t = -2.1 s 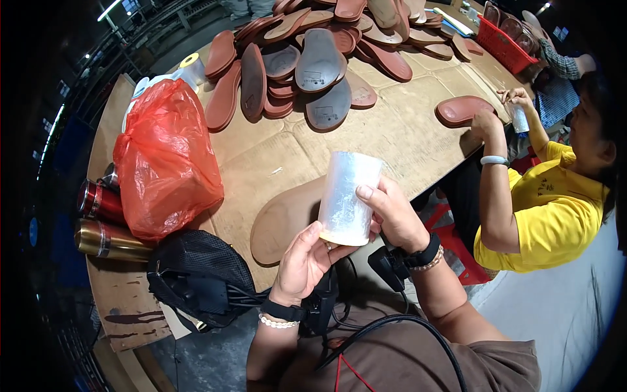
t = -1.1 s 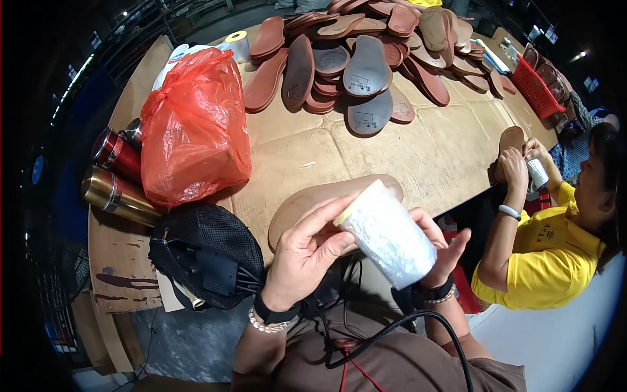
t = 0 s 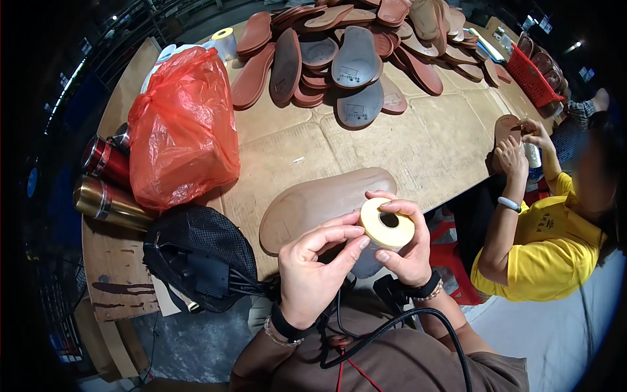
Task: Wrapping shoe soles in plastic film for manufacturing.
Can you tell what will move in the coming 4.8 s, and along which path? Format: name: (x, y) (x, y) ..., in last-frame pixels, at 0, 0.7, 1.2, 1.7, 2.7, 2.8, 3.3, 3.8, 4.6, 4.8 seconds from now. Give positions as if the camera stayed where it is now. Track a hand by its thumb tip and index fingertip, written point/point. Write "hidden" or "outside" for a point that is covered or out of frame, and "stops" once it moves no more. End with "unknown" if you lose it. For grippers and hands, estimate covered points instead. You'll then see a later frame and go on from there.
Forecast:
roll of clear plastic film with yellow core: (380, 235) (380, 235) (381, 238) (378, 242) (369, 285) (364, 282) (371, 278) (386, 286) (389, 277) (354, 223)
left hand: (361, 241)/(360, 230) (361, 244)/(358, 232) (361, 247)/(361, 237) (352, 251)/(348, 244) (356, 266)/(346, 259) (356, 264)/(347, 256) (360, 273)/(348, 257) (363, 290)/(353, 283) (365, 289)/(356, 254) (351, 262)/(324, 216)
right hand: (371, 258)/(383, 205) (368, 259)/(383, 209) (369, 262)/(383, 212) (362, 267)/(381, 215) (370, 272)/(363, 246) (371, 270)/(361, 245) (366, 268)/(367, 259) (393, 267)/(397, 261) (390, 261)/(394, 255) (356, 180)/(356, 181)

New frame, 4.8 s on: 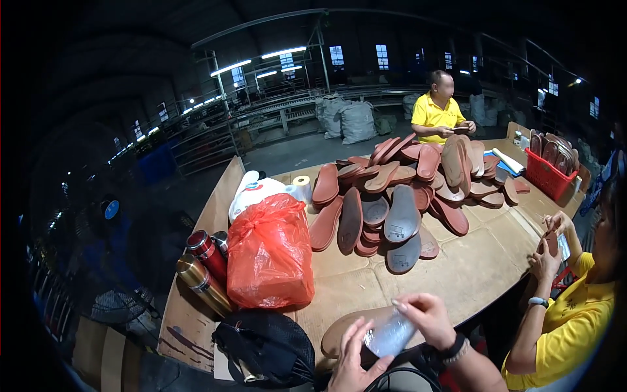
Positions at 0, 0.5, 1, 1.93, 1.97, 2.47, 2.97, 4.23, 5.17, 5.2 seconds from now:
roll of clear plastic film with yellow core: (392, 332) (374, 279) (384, 283) stops
black strap-on camera with cable: hidden hidden (374, 351) (406, 364) (407, 363) (399, 359) (392, 356) (386, 378) (376, 357) (375, 353)
left hand: (388, 358)/(373, 327) (390, 349)/(382, 322) (387, 365)/(369, 336) (401, 368)/(399, 361) (400, 368)/(398, 360) (405, 363)/(400, 348) (395, 356)/(396, 342) (388, 363)/(381, 352) (384, 353)/(375, 343) (379, 342)/(371, 332)
right hand: (397, 307)/(396, 307) (377, 265)/(396, 254) (349, 268)/(339, 258) (373, 302)/(374, 300) (376, 299)/(375, 298) (383, 281)/(377, 282) (375, 280)/(370, 281) (371, 333)/(361, 325) (379, 342)/(371, 316) (376, 332)/(369, 308)

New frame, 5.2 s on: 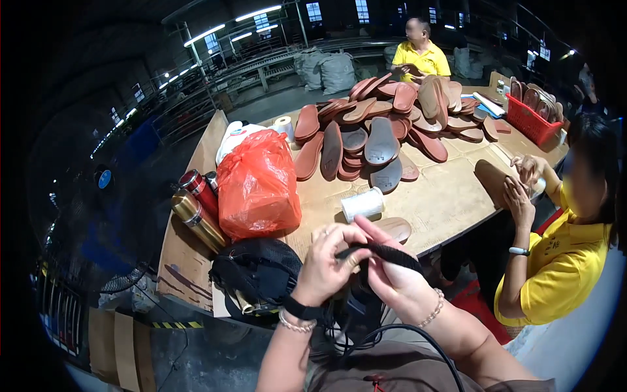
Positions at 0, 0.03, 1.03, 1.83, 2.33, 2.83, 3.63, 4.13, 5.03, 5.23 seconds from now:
black strap-on camera with cable: (364, 265) (363, 260) (323, 213) (333, 227) hidden hidden hidden hidden hidden hidden
black strap-on camera with cable: hidden hidden hidden hidden (314, 229) (306, 223) (326, 209) (322, 222) (320, 201) (334, 206)
left hand: (371, 258)/(361, 248) (366, 247)/(356, 237) (318, 176)/(317, 173) (336, 197)/(319, 182) (335, 155)/(333, 141) (331, 178)/(335, 172) (325, 189)/(326, 183) (329, 213)/(320, 206) (328, 185)/(323, 184) (336, 201)/(338, 193)
right hand: (365, 246)/(356, 225) (361, 236)/(353, 216) (315, 161)/(304, 165) (366, 236)/(354, 234) (306, 247)/(320, 205) (310, 220)/(320, 216) (321, 215)/(326, 203) (325, 215)/(327, 212) (322, 199)/(325, 194) (342, 189)/(343, 188)

